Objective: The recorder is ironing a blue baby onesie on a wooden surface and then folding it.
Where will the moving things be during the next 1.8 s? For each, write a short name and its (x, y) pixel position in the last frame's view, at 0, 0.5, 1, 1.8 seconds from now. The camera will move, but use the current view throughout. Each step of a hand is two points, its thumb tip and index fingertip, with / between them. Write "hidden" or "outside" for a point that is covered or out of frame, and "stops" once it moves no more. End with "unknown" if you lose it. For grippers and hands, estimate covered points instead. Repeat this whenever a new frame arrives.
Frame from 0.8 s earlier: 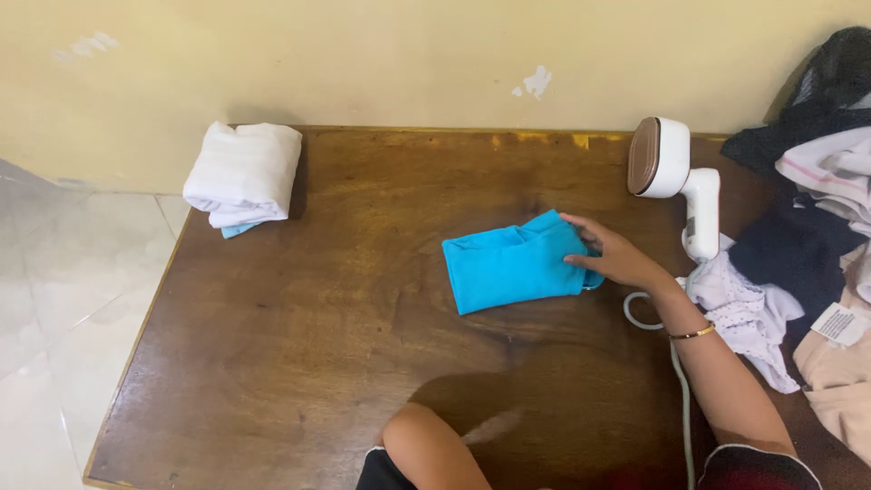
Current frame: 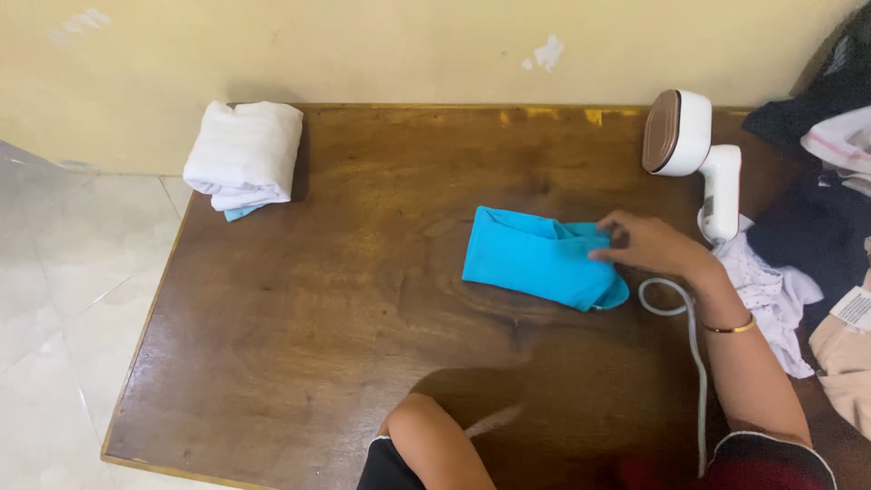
right hand: (594, 258)/(601, 231) (586, 259)/(587, 240) (588, 229)/(586, 207) (581, 253)/(591, 238)

